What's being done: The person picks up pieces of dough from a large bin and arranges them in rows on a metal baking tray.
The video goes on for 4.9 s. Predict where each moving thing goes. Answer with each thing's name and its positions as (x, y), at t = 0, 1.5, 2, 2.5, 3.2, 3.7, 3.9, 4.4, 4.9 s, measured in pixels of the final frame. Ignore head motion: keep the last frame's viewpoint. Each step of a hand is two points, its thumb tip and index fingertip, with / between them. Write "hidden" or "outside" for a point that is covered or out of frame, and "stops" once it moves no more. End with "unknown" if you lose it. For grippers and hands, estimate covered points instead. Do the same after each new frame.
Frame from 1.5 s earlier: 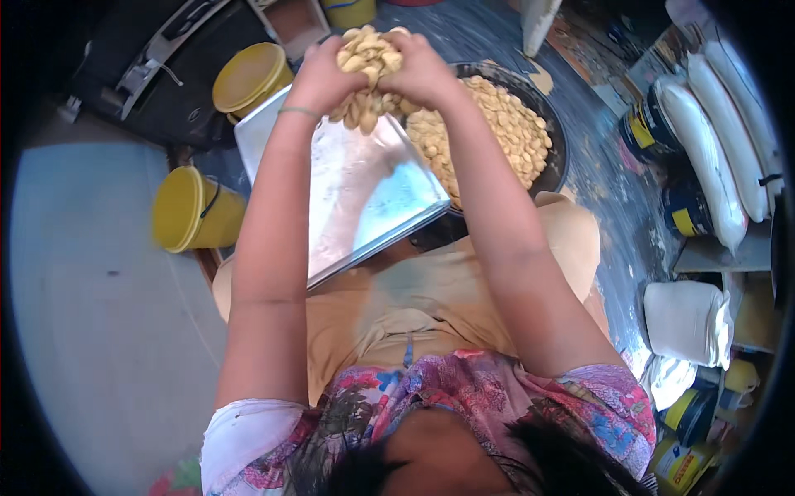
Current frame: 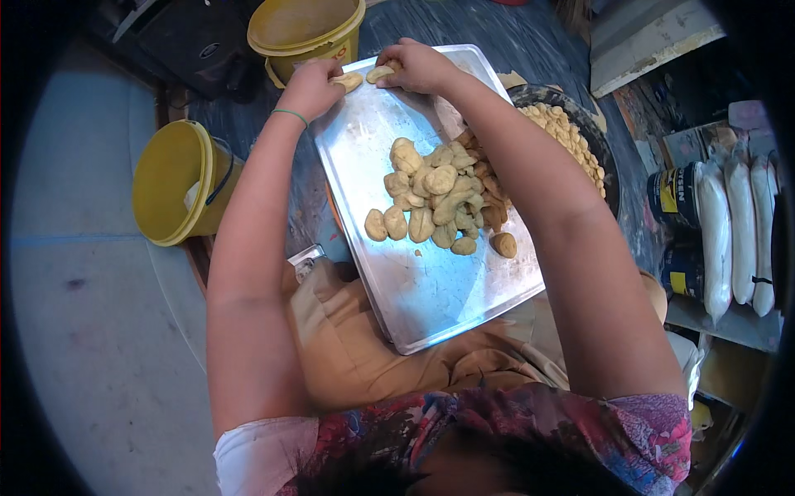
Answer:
oval dough piece: hidden hidden (362, 103) (351, 107) (373, 99) hidden hidden hidden (386, 93)
oval dough piece: hidden (478, 117) (465, 108) (378, 100) (409, 84) (417, 88) stops
oval dough piece: hidden hidden (451, 129) (444, 129) (433, 131) (438, 82) (446, 81) stops
oval dough piece: hidden hidden hidden hidden hidden hidden (505, 120) (474, 75) (476, 76)
left hand: (341, 84)/(339, 67) (417, 152)/(419, 133) (359, 112)/(357, 95) (352, 110)/(348, 96) (374, 101)/(365, 83) (411, 102)/(416, 81) (429, 95)/(439, 79) (426, 99)/(432, 89) (390, 148)/(387, 137)
right hand: (382, 83)/(381, 60) (461, 48)/(459, 33) (455, 115)/(451, 95) (389, 104)/(380, 81) (435, 125)/(433, 105) (479, 131)/(474, 123) (499, 127)/(487, 120) (477, 68)/(472, 60) (439, 132)/(428, 125)

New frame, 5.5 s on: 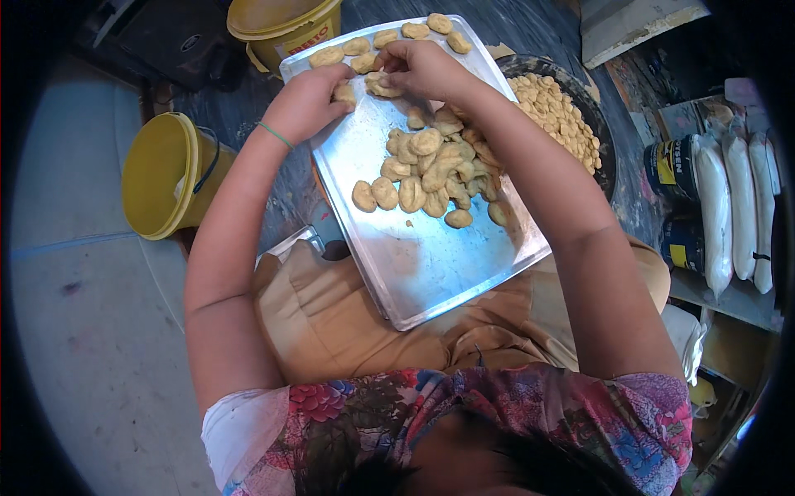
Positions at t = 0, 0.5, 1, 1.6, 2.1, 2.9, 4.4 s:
oval dough piece: (344, 93) hidden hidden (376, 88) stops
oval dough piece: (383, 84) (410, 78) (423, 67) (408, 79) stops
oval dough piece: hidden hidden hidden (442, 99) (435, 69) stops
oval dough piece: hidden hidden hidden hidden (448, 111) (468, 66) (468, 66)
oval dough piece: hidden hidden hidden hidden hidden (359, 122) (357, 103)
left hand: (351, 105)/(345, 83) (382, 95)/(381, 75) (404, 82)/(402, 70) (370, 58)/(365, 50) (363, 134)/(354, 129) (348, 122)/(336, 108) (403, 118)/(406, 107)
right hand: (382, 90)/(378, 74) (419, 69)/(417, 62) (428, 67)/(432, 60) (449, 102)/(434, 90) (441, 92)/(438, 83) (394, 146)/(381, 129) (474, 95)/(472, 89)

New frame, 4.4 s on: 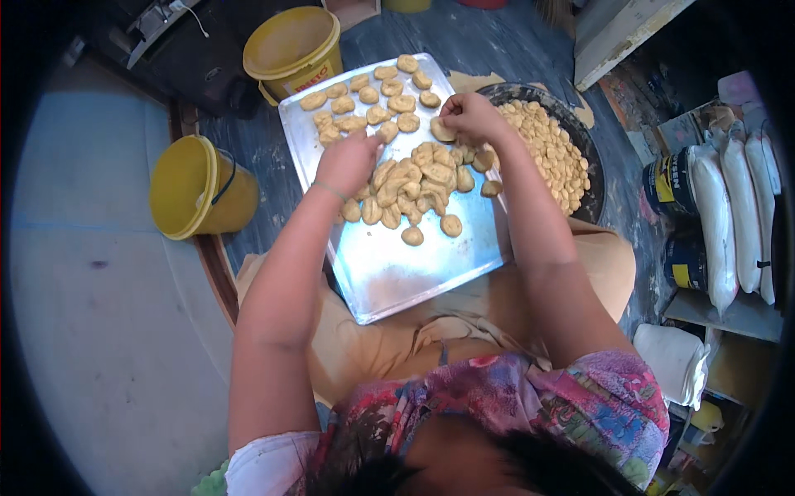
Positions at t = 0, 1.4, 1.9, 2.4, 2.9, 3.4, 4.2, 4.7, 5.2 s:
oval dough piece: (329, 134) (329, 134) (329, 134) (329, 134) (333, 144) (333, 143) (331, 118) (347, 126) (355, 108)

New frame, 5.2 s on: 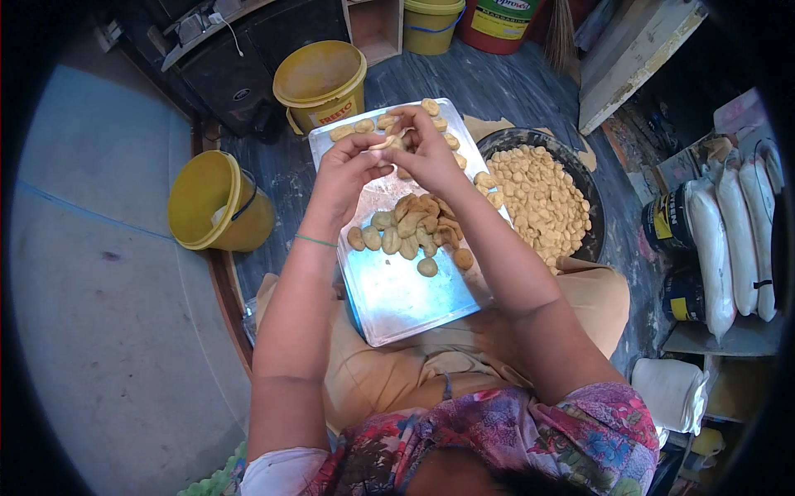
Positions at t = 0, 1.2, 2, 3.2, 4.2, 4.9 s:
oval dough piece: (385, 144) (360, 164) (354, 175) (358, 182) hidden (353, 184)
left hand: (375, 149)/(379, 136) (365, 166)/(362, 152) (353, 167)/(348, 154) (352, 185)/(355, 178) (378, 193)/(379, 187) (390, 191)/(396, 182)
right hand: (382, 149)/(389, 137) (442, 118)/(441, 110) (516, 268)/(521, 269) (389, 194)/(390, 184) (407, 195)/(404, 184) (436, 187)/(434, 176)

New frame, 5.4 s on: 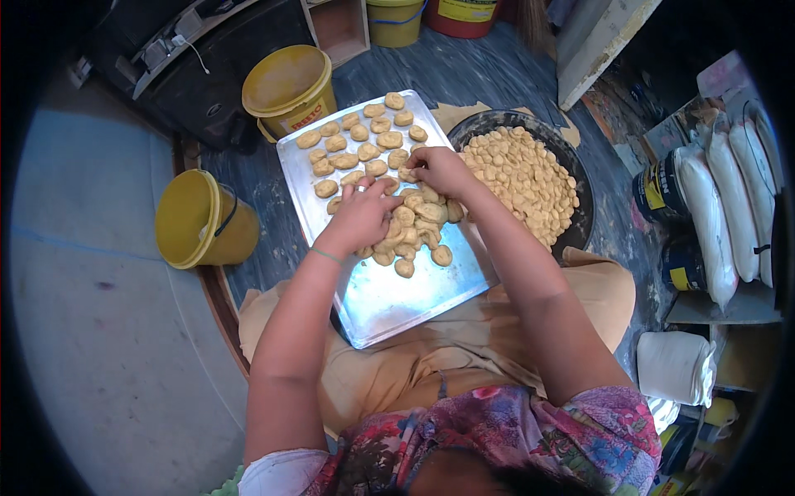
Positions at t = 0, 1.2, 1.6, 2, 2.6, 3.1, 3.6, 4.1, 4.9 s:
heap of dough pieces: (412, 226) (412, 226) (412, 226) (412, 226) (412, 226) (412, 226) (412, 226) (418, 270) (408, 278)
left hand: (382, 215)/(398, 191) (383, 195)/(387, 182) (377, 195)/(379, 188) (366, 197)/(367, 190) (348, 232)/(340, 217) (351, 214)/(346, 202) (392, 213)/(390, 201) (408, 262)/(403, 248) (394, 207)/(400, 201)
right hand: (415, 171)/(412, 162) (433, 155)/(428, 147) (424, 141)/(421, 131) (421, 136)/(423, 125) (398, 201)/(396, 190) (391, 200)/(384, 186) (424, 192)/(434, 177) (431, 209)/(430, 200) (418, 222)/(417, 207)

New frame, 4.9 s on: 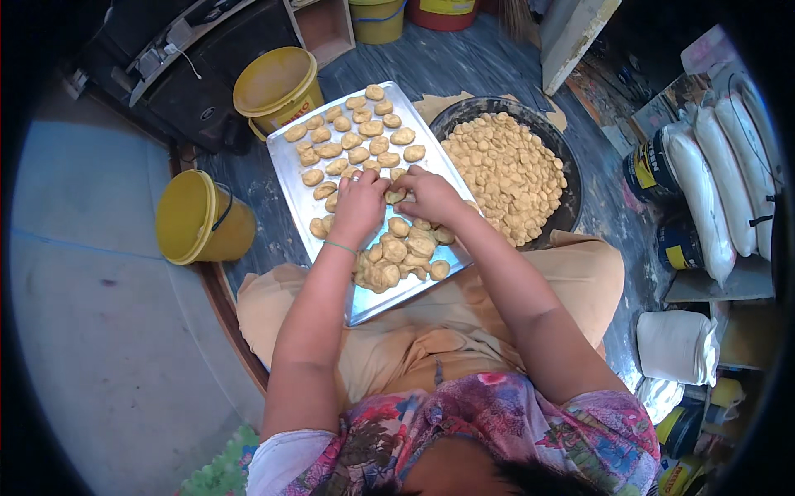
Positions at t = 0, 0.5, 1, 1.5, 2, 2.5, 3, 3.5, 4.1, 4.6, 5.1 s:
left hand: (380, 191)/(386, 185) (356, 185)/(359, 175) (310, 186)/(306, 170) (319, 187)/(316, 173) (319, 177)/(314, 167) (313, 192)/(307, 179) (347, 234)/(342, 216) (349, 215)/(339, 205) (368, 216)/(365, 202) (396, 204)/(397, 186) (405, 199)/(413, 188)
right hand: (404, 204)/(403, 190) (431, 171)/(430, 163) (322, 146)/(313, 136) (313, 130)/(300, 122) (325, 143)/(310, 142) (349, 163)/(342, 154) (381, 210)/(381, 195) (376, 214)/(372, 195) (407, 217)/(404, 199) (456, 207)/(448, 190) (435, 183)/(432, 159)

